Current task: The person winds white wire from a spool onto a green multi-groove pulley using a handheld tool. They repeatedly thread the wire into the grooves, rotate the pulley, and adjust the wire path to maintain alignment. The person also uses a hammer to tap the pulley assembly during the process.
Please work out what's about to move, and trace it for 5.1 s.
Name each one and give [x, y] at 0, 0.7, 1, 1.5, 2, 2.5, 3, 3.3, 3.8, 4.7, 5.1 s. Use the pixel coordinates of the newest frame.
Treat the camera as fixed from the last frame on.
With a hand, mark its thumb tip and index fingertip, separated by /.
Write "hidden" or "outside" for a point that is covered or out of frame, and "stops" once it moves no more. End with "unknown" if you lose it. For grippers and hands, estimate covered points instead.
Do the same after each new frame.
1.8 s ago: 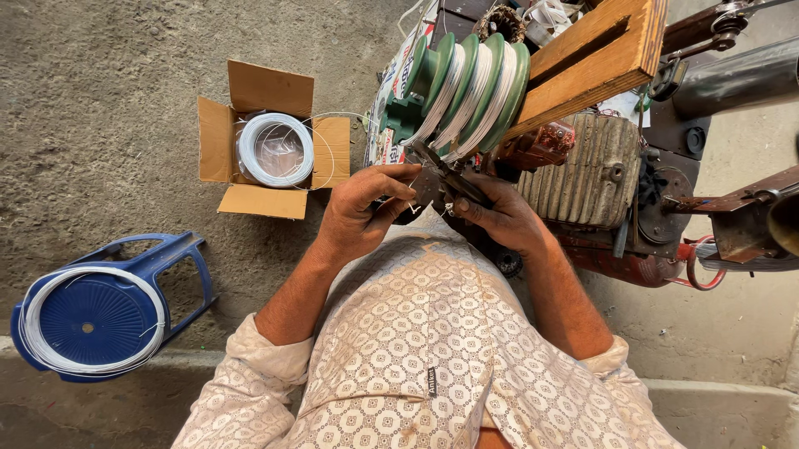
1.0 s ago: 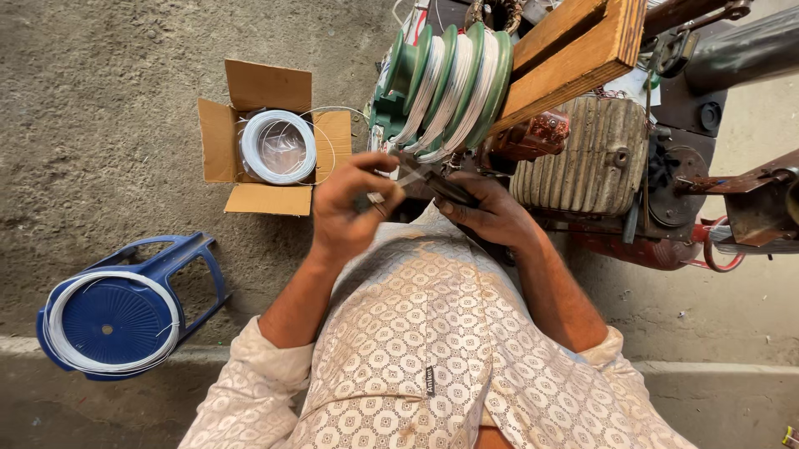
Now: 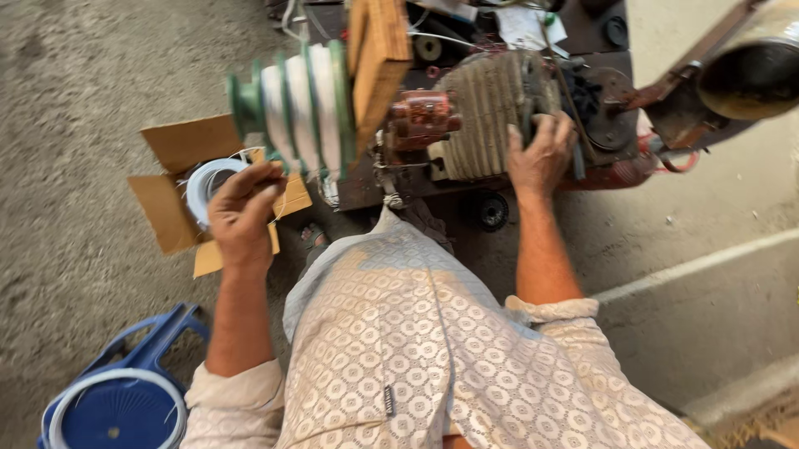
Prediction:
short piece of white wire: [277, 181] [303, 175] [307, 172] hidden hidden hidden hidden hidden hidden [334, 238] [367, 209]
left hand: [274, 190]/[268, 169] [326, 190]/[318, 156] [329, 185]/[317, 151] [327, 169]/[324, 153] [322, 175]/[323, 152] [324, 174]/[324, 155] [325, 174]/[325, 154] [326, 171]/[323, 149] [324, 171]/[320, 149] [334, 264]/[343, 262] [349, 232]/[352, 212]
right hand: [512, 130]/[537, 121] [375, 214]/[366, 178] [345, 198]/[337, 162] [349, 201]/[338, 167] [346, 194]/[339, 170] [348, 197]/[339, 172] [349, 197]/[339, 175] [353, 198]/[344, 178] [350, 199]/[340, 180] [353, 249]/[329, 221] [384, 208]/[379, 198]

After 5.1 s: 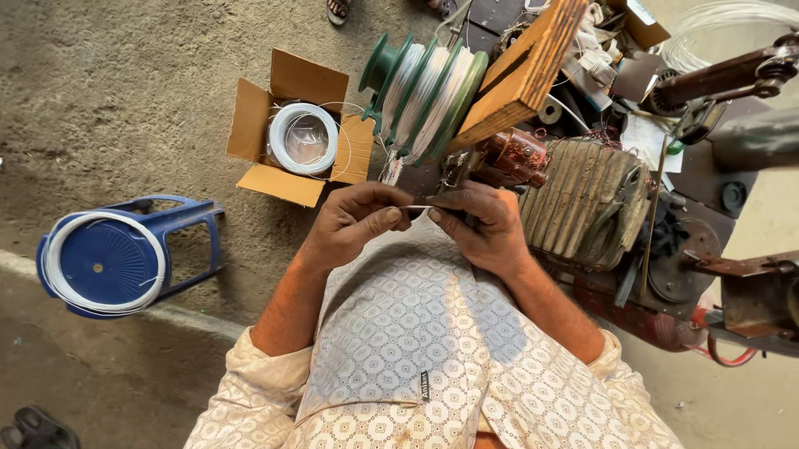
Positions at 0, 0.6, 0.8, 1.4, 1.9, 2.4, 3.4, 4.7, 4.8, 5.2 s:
green wire-wound pulley on wooden arm: [424, 97] [424, 97] [431, 100] [444, 97] [445, 101] [447, 102] [441, 96] [429, 75] stops
short piece of white wire: [418, 207] [433, 208] [423, 199] [427, 159] [425, 168] [426, 166] [433, 154] [393, 139] stops
left hand: [392, 216]/[404, 202] [361, 134]/[366, 99] [384, 126]/[400, 106] [409, 148]/[414, 122] [419, 157]/[435, 134] [415, 156]/[431, 131] [417, 152]/[422, 135] [391, 147]/[401, 140] [392, 148]/[404, 139] [387, 138]/[398, 135]
right hand: [432, 215]/[434, 204] [457, 221]/[464, 211] [448, 216]/[458, 205] [440, 195]/[452, 186] [431, 193]/[434, 193] [422, 183]/[427, 176] [431, 157]/[440, 153] [390, 166]/[398, 139] [392, 167]/[398, 139] [388, 162]/[396, 142]

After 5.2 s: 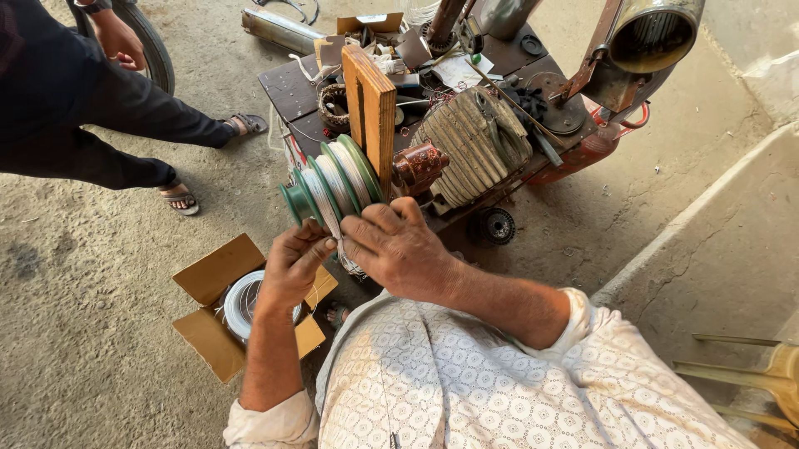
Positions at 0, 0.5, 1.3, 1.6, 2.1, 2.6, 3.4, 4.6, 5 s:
dark-handled pliers: [499, 131] [499, 131] [499, 131] [493, 127] [483, 125] [526, 189] [372, 271] [357, 253] [368, 260]
green wire-wound pulley on wooden arm: [331, 185] [344, 170] [330, 203] [330, 203] [330, 203] [352, 199] [341, 197] stops
left hand: [332, 243]/[335, 234] [345, 237]/[345, 230] [284, 270]/[276, 261] [274, 276]/[265, 269] [317, 267]/[297, 252] [359, 250]/[344, 227] [337, 256]/[327, 245] [332, 246]/[325, 239] [312, 250]/[320, 255]
right hand: [356, 255]/[347, 239] [349, 242]/[342, 245] [519, 127]/[527, 126] [478, 159]/[502, 141] [480, 143]/[492, 139] [530, 213]/[517, 219] [385, 303]/[372, 281] [362, 282]/[376, 286] [383, 295]/[385, 283]

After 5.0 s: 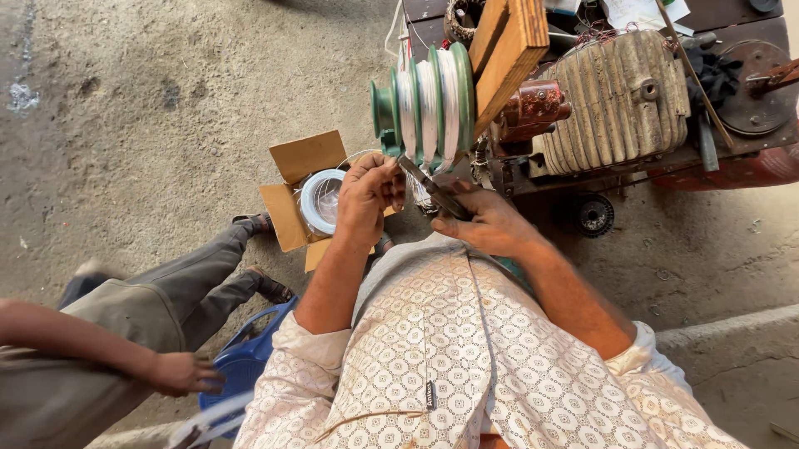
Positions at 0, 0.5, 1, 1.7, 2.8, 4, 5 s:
dark-handled pliers: [433, 190] [586, 161] [621, 83] [656, 104] stops
left hand: [387, 161]/[392, 169] [341, 195]/[339, 198] [420, 198]/[414, 194] [506, 216]/[501, 207] [435, 138]/[441, 117] [394, 175]/[392, 165] [378, 215]/[376, 207]
right hand: [436, 230]/[444, 220] [561, 192]/[580, 181] [584, 117]/[617, 105] [524, 214]/[524, 195] unknown

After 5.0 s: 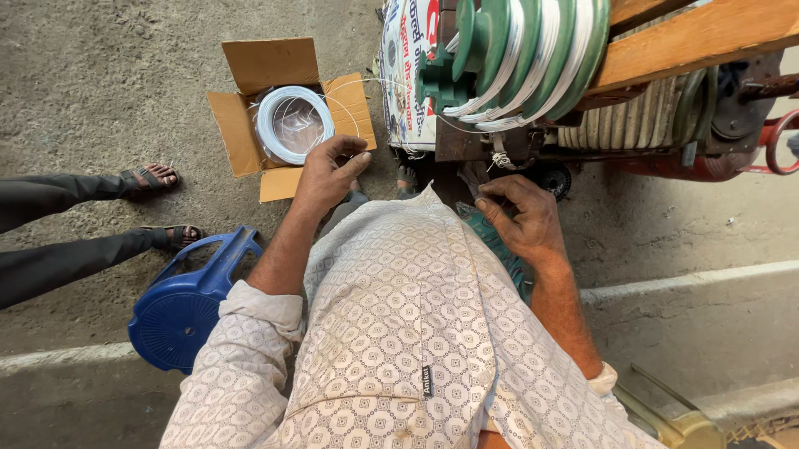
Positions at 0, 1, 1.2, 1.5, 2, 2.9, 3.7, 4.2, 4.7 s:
green wire-wound pulley on wooden arm: [527, 60] [527, 60] [527, 60] [527, 60] [527, 60] [470, 54] [458, 47] [466, 47] [463, 43]
left hand: [368, 158]/[365, 147] [382, 179]/[375, 174] [374, 174]/[348, 167] [318, 172]/[264, 169] [416, 149]/[392, 120] [429, 129]/[408, 78] [453, 139]/[438, 107] [462, 145]/[439, 103] [452, 146]/[444, 100]
right hand: [477, 201]/[484, 188] [474, 173]/[467, 156] [485, 175]/[478, 158] [493, 176]/[486, 161] [524, 166]/[529, 150] [574, 144]/[574, 143] [482, 111]/[484, 103] [476, 115]/[485, 111] [485, 141]/[492, 133]

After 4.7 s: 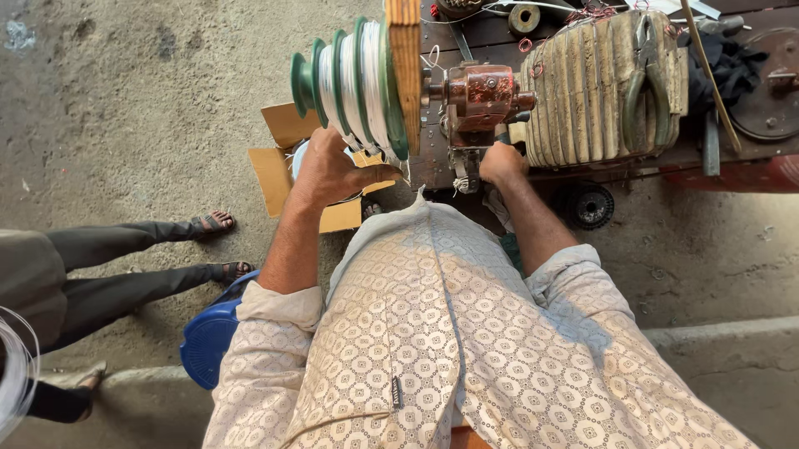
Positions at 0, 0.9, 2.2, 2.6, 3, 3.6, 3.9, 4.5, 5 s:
green wire-wound pulley on wooden arm: [350, 87] [358, 72] [383, 80] [365, 77] [356, 71] [347, 80] stops
metal wrench: [502, 133] [475, 204] [458, 204] [454, 175] [498, 185] [479, 164] hidden hidden hidden
left hand: [397, 175]/[384, 135] [392, 184]/[390, 152] [409, 192]/[405, 171] [391, 196]/[391, 178] [387, 194]/[387, 169] [384, 201]/[384, 180] stops
right hand: [484, 168]/[492, 159] [482, 215]/[492, 230] [453, 210]/[463, 203] [441, 178]/[442, 178] [486, 195]/[491, 209] [473, 165]/[478, 166] [423, 162]/[424, 173] [432, 179]/[433, 174] [431, 175]/[430, 172]

